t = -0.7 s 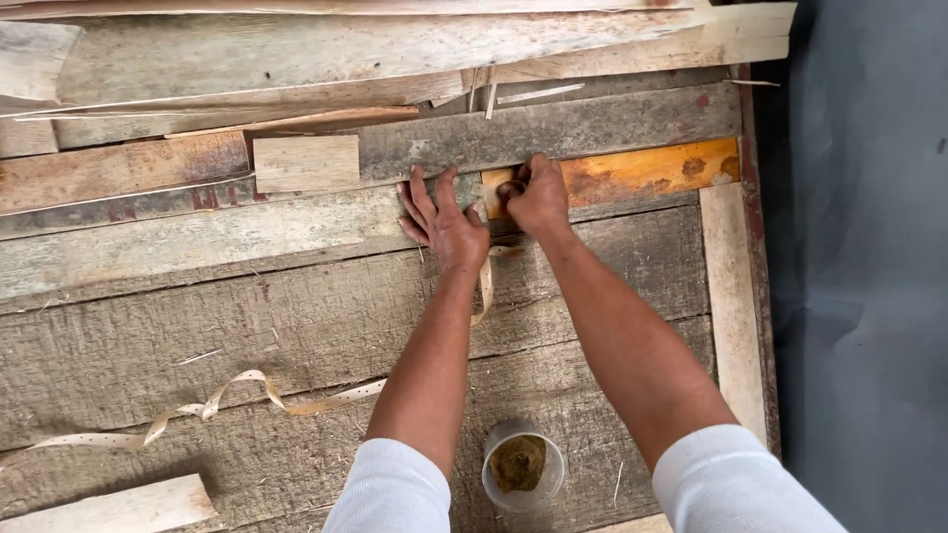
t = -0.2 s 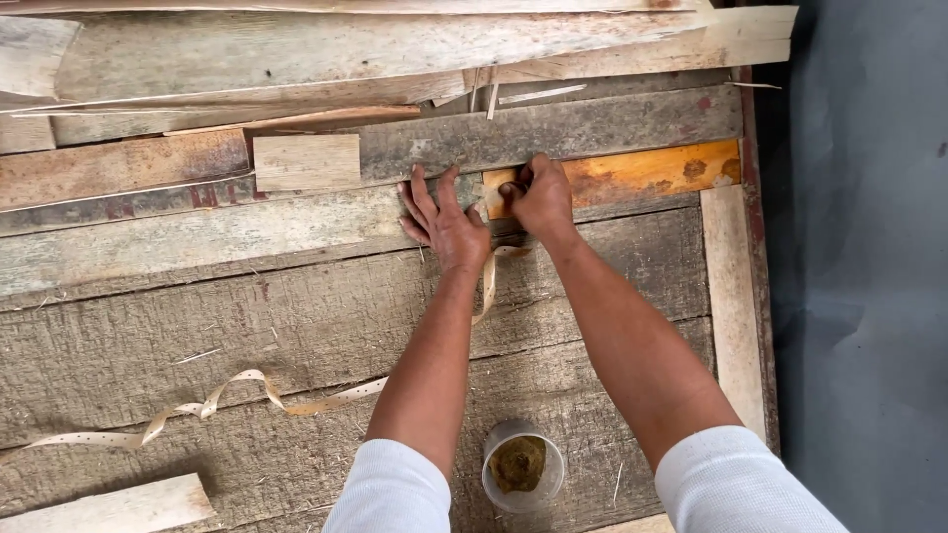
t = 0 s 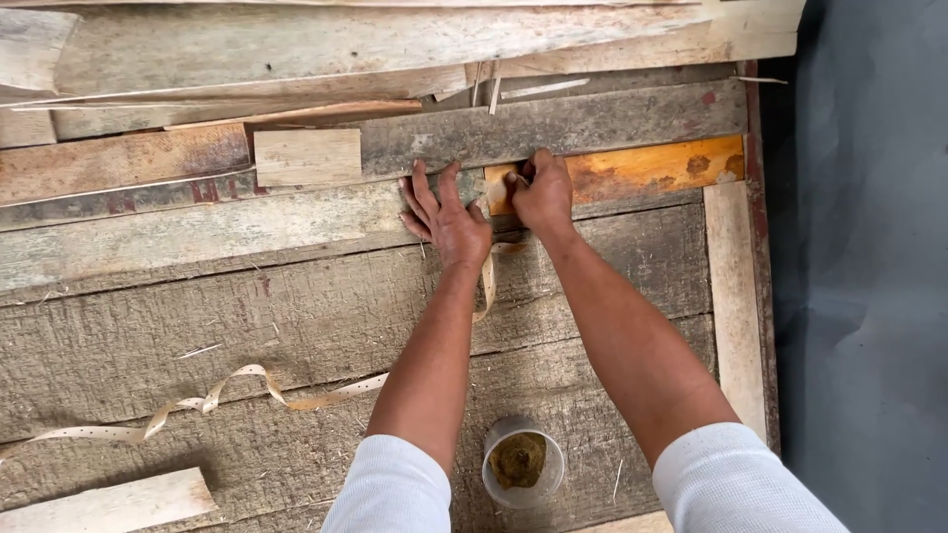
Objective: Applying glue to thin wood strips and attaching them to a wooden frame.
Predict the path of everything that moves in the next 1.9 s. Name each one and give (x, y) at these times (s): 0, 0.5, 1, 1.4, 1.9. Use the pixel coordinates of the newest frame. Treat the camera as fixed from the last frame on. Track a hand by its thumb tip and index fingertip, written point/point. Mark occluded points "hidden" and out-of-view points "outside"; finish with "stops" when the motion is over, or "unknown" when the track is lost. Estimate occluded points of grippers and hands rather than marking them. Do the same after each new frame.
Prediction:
long curly thin wood strip: (255, 370) (255, 370) (255, 370) (246, 381) (223, 412)
small dark brown glue lump: (520, 176) (534, 183) (501, 206) (492, 286) (489, 512)
left hand: (474, 203)/(456, 167) (463, 208)/(458, 167) (475, 203)/(453, 165) (471, 290)/(462, 264) outside/(478, 509)
right hand: (508, 177)/(527, 174) (520, 176)/(521, 182) (496, 201)/(499, 197) (499, 255)/(481, 251) (515, 489)/(487, 471)

